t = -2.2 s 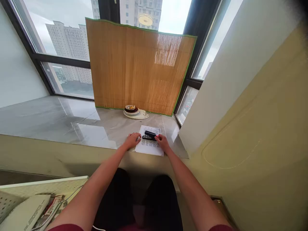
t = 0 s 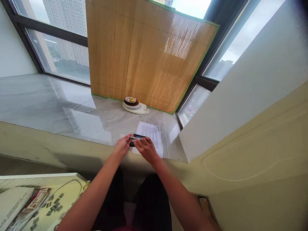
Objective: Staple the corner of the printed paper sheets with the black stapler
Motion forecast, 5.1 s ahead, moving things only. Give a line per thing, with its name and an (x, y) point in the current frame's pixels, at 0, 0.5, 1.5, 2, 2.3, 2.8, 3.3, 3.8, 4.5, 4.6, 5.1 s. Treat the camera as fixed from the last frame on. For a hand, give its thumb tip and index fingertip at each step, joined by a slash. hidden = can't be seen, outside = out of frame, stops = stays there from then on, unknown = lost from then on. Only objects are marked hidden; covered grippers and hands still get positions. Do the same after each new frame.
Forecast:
black stapler with orange button: (137, 139) (138, 140) (149, 133) (152, 134) (150, 134) stops
left hand: (131, 136)/(131, 135) (131, 138)/(130, 136) (139, 141)/(138, 138) (149, 143)/(146, 142) (131, 134)/(131, 131) (129, 135)/(127, 131) (129, 130)/(128, 131) (136, 119)/(142, 117) (132, 124)/(133, 125) (131, 126)/(133, 127) (131, 130)/(133, 130)
right hand: (137, 143)/(134, 143) (138, 144)/(135, 143) (147, 135)/(149, 130) (145, 145)/(140, 143) (159, 135)/(158, 135) (163, 124)/(164, 124) (165, 132)/(164, 134) stops

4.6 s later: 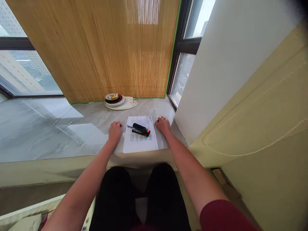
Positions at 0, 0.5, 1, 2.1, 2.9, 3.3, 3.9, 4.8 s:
left hand: (119, 127)/(123, 127) (120, 132)/(122, 130) (122, 131)/(123, 129) (127, 133)/(129, 132) (129, 135)/(131, 134) stops
right hand: (158, 121)/(158, 123) (159, 122)/(158, 123) (141, 131)/(143, 127) (143, 137)/(142, 134) (142, 137)/(142, 134) (142, 137)/(142, 134) (142, 137)/(142, 134) (146, 132)/(145, 128)

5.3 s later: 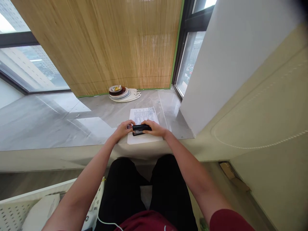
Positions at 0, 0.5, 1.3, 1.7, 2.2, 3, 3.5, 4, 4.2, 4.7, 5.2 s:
black stapler with orange button: (141, 129) (165, 112) (166, 114) (166, 113) (166, 113) (165, 114) (161, 114) (160, 114) (161, 115) (160, 116) (171, 107)
left hand: (134, 129)/(135, 127) (136, 127)/(135, 127) (150, 122)/(155, 115) (151, 123)/(155, 117) (150, 123)/(154, 117) (151, 126)/(156, 120) (151, 127)/(155, 120) (152, 125)/(159, 119) (152, 125)/(158, 119) (152, 125)/(158, 119) (152, 124)/(157, 114)
right hand: (143, 132)/(141, 127) (164, 114)/(165, 110) (164, 114)/(165, 110) (162, 113)/(162, 109) (161, 113)/(161, 110) (160, 115)/(158, 110) (159, 113)/(153, 108) (159, 113)/(153, 109) (160, 113)/(153, 110) (160, 115)/(152, 111) (168, 108)/(169, 104)

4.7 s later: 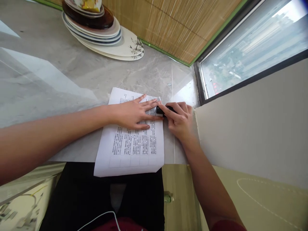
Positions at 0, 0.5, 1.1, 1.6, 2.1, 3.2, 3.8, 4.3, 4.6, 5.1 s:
black stapler with orange button: (165, 111) (186, 102) (156, 117) (159, 118) (118, 112) (142, 113) (143, 112) (141, 103) (133, 104) (138, 105)
stack of printed paper sheets: (132, 132) (133, 134) (146, 133) (152, 128) (114, 128) (136, 125) stops
left hand: (150, 129)/(163, 119) (150, 126)/(162, 110) (71, 12)/(74, 45) (55, 7)/(69, 45) (51, 2)/(69, 46) (62, 9)/(71, 44) (132, 83)/(127, 87) (135, 88)/(140, 85) (136, 90)/(139, 89) (139, 92)/(140, 87)
right hand: (169, 114)/(158, 102) (185, 107)/(190, 101) (155, 122)/(159, 114) (158, 94)/(165, 85) (109, 82)/(119, 73) (141, 89)/(144, 80) (132, 96)/(144, 100) (136, 97)/(133, 94) (127, 106)/(116, 97) (148, 110)/(139, 96)

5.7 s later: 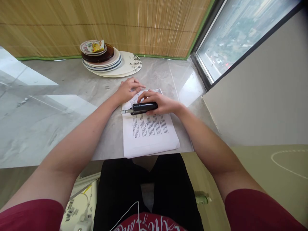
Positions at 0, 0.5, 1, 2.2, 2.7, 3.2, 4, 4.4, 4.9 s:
black stapler with orange button: (144, 108) (155, 84) (154, 80) (146, 107) (146, 107) (146, 107) (146, 107) (147, 95) (151, 87)
left hand: (142, 89)/(145, 88) (135, 85)/(141, 82) (131, 83)/(138, 80) (137, 81)/(137, 78) (112, 92)/(110, 87) (123, 87)/(125, 85) (128, 74)/(126, 76) (130, 78)/(128, 75) (134, 81)/(132, 75)
right hand: (145, 115)/(141, 110) (159, 88)/(150, 79) (155, 87)/(149, 75) (150, 85)/(145, 79) (166, 86)/(163, 81) (169, 83)/(165, 81) (149, 94)/(145, 93) (144, 98)/(139, 91) (150, 88)/(145, 81)

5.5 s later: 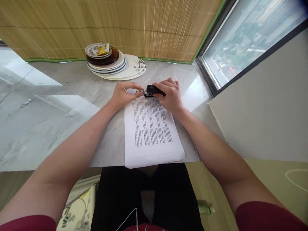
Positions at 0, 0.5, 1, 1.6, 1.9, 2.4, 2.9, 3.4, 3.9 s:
black stapler with orange button: (155, 91) (154, 92) (154, 92) (155, 91) (161, 89) (154, 92) (177, 89) (173, 95) (171, 98)
left hand: (146, 95)/(145, 91) (146, 96)/(145, 94) (147, 95)/(146, 92) (146, 95)/(145, 93) (145, 93)/(144, 92) (149, 94)/(143, 88) (155, 110)/(156, 101) (151, 111)/(162, 108) (153, 115)/(163, 111)
right hand: (155, 92)/(151, 86) (155, 93)/(150, 87) (155, 92)/(151, 86) (156, 93)/(150, 85) (161, 89)/(156, 82) (152, 93)/(146, 88) (178, 87)/(175, 84) (172, 96)/(166, 92) (168, 99)/(161, 97)

